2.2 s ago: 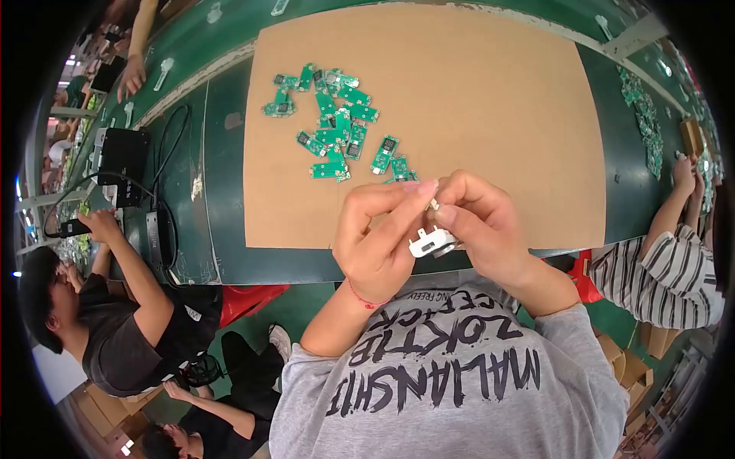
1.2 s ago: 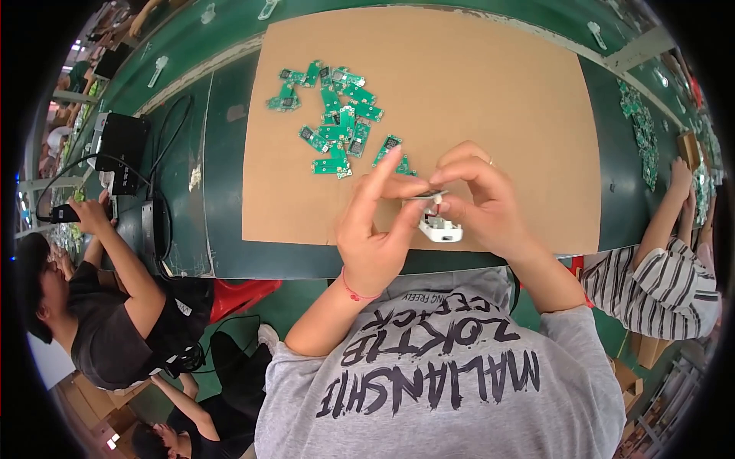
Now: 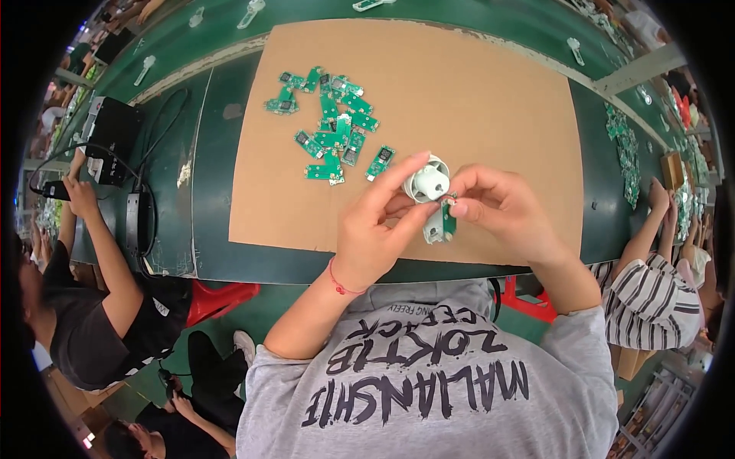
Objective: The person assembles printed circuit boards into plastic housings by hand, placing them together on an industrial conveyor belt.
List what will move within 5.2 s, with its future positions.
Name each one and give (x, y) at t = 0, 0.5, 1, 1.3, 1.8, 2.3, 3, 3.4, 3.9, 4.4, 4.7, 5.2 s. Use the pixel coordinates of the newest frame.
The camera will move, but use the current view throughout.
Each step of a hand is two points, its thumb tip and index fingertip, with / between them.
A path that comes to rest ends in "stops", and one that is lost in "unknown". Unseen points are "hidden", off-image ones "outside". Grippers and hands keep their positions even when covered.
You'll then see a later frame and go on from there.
white plastic fan housing: (431, 200) (439, 178) (439, 160) (434, 77) outside outside stops
small green circuit board: (448, 218) (447, 206) (443, 192) (440, 102) (431, 6) outside stops
left hand: (431, 209)/(426, 157) (426, 182)/(411, 133) (428, 185)/(408, 135) (411, 143)/(353, 94) (443, 187)/(437, 146) (404, 194)/(408, 167) (356, 181)/(358, 162) (370, 178)/(367, 169) (369, 173)/(371, 160) unknown
right hand: (455, 204)/(446, 201) (443, 199)/(444, 190) (425, 195)/(420, 195) (422, 119)/(424, 140) (432, 7)/(449, 18) (476, 125)/(478, 122) (467, 150)/(470, 149) (470, 156)/(471, 155) (474, 153)/(477, 151) (479, 149)/(480, 149) stops

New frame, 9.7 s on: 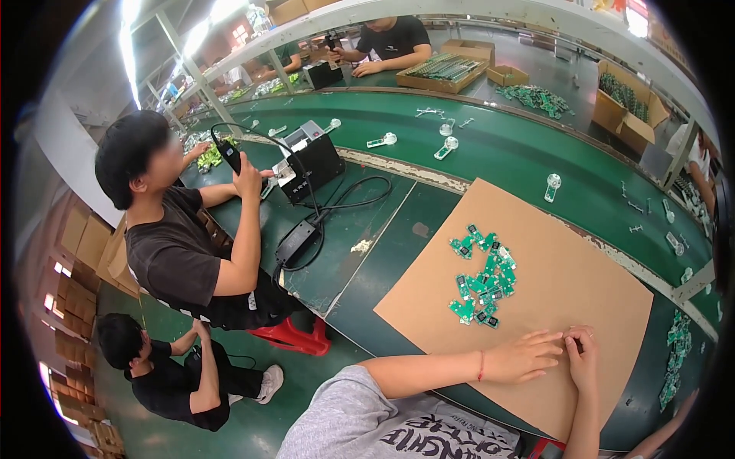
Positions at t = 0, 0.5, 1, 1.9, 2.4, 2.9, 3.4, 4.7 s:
white plastic fan housing: (674, 243) (674, 243) (674, 243) (674, 243) (674, 243) (674, 243) (674, 243) (610, 217)
left hand: (541, 375)/(553, 363) (541, 377)/(552, 366) (540, 377)/(552, 366) (550, 378)/(557, 369) (557, 375)/(560, 369) (553, 381)/(557, 373) (527, 378)/(539, 369) (522, 383)/(543, 369)
right hand: (569, 340)/(569, 340) (569, 341)/(569, 340) (570, 339)/(570, 339) (582, 335)/(580, 337) (585, 333)/(583, 329) (584, 339)/(582, 340) (564, 340)/(564, 339) (611, 235)/(613, 227)

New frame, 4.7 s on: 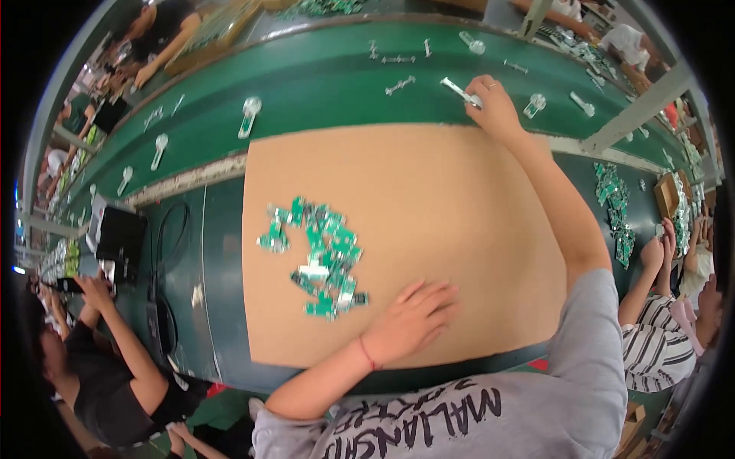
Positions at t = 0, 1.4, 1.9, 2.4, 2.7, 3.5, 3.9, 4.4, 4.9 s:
white plastic fan housing: (463, 93) (408, 390) (412, 419) (417, 419) (419, 416) (411, 452) (405, 457) (402, 451) (410, 434)
small green circuit board: hidden (352, 300) (384, 355) (392, 345) (397, 350) (422, 385) (420, 389) (414, 388) (416, 382)
left hand: (442, 329)/(458, 305) (351, 295)/(348, 273) (386, 327)/(377, 293) (382, 323)/(391, 296) (396, 325)/(383, 291) (407, 353)/(425, 350) (400, 360)/(424, 357) (399, 351)/(416, 347) (401, 331)/(399, 307)
right hand: (475, 107)/(474, 98) (429, 341)/(422, 338) (429, 334)/(429, 330) (432, 339)/(431, 335) (431, 342)/(431, 340) (428, 359)/(433, 359) (429, 364)/(429, 364) (426, 362)/(422, 356) (434, 341)/(435, 336)

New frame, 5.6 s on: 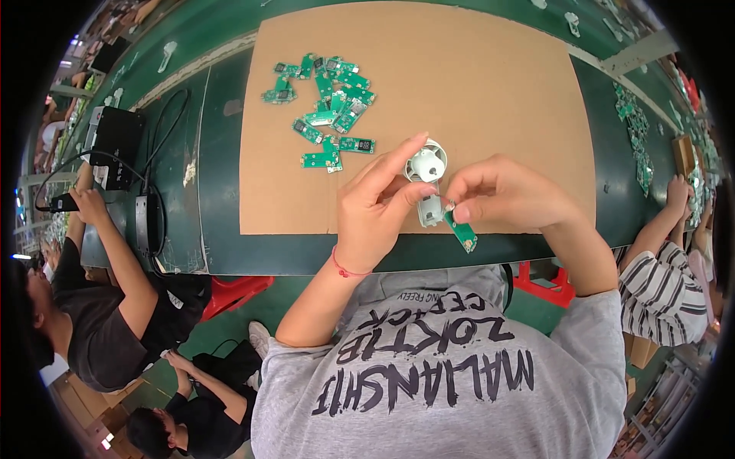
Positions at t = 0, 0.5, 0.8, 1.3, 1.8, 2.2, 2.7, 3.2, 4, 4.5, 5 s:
white plastic fan housing: (427, 179) (427, 166) (434, 168) (421, 163) outside outside stops
small green circuit board: (462, 229) (436, 195) (441, 193) (427, 203) outside outside outside outside outside hidden hidden
white plastic fan housing: hidden hidden hidden outside outside outside (503, 0) (455, 24) (437, 174) (434, 180) (435, 186)
small green circuit board: (357, 146) (357, 146) (357, 146) (357, 146) (357, 146) (357, 146) (357, 146) (357, 146) (427, 182) (415, 186) (416, 189)
left hand: (426, 187)/(416, 135) (426, 172)/(408, 121) (426, 173)/(414, 126) (429, 169)/(397, 121) (426, 161)/(404, 118) (438, 176)/(432, 135) (461, 190)/(470, 167) (364, 177)/(369, 155) (408, 184)/(414, 174) (408, 192)/(416, 182) (409, 198)/(416, 189)
right hand: (456, 216)/(450, 212) (441, 189)/(447, 182) (441, 189)/(452, 172) (421, 192)/(416, 188) (443, 7)/(450, 22) outside outside (477, 51)/(464, 36) (456, 185)/(442, 172) (454, 187)/(446, 178) (442, 193)/(448, 184)

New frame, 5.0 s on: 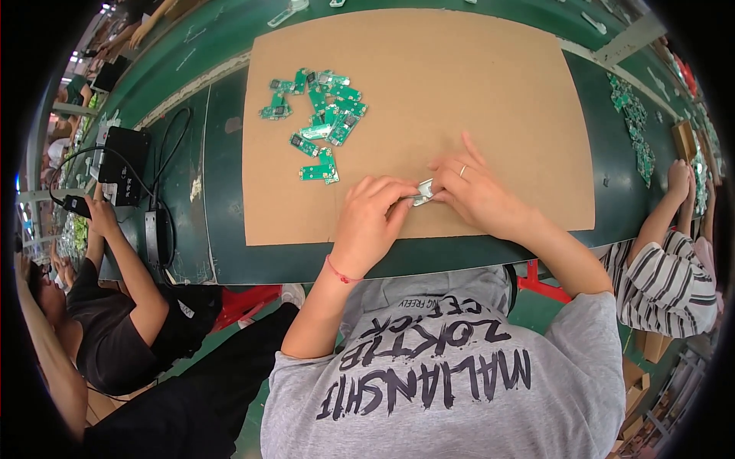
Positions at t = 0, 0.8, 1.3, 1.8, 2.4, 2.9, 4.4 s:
white plastic fan housing: (428, 190) (451, 218) (452, 242) (458, 258) (455, 270) (453, 273) (428, 255)
small green circuit board: (411, 195) (426, 182) (438, 192) (442, 205) (435, 213) (435, 211) (429, 201)
left hand: (406, 204)/(412, 194) (425, 187)/(430, 170) (422, 198)/(430, 182) (425, 207)/(431, 194) (428, 217)/(429, 205) (419, 215)/(429, 203) (411, 217)/(419, 194)
right hand: (438, 197)/(444, 188) (452, 190)/(444, 200) (451, 200)/(448, 218) (457, 212)/(451, 229) (451, 222)/(442, 238) (449, 216)/(452, 235) (442, 207)/(434, 219)

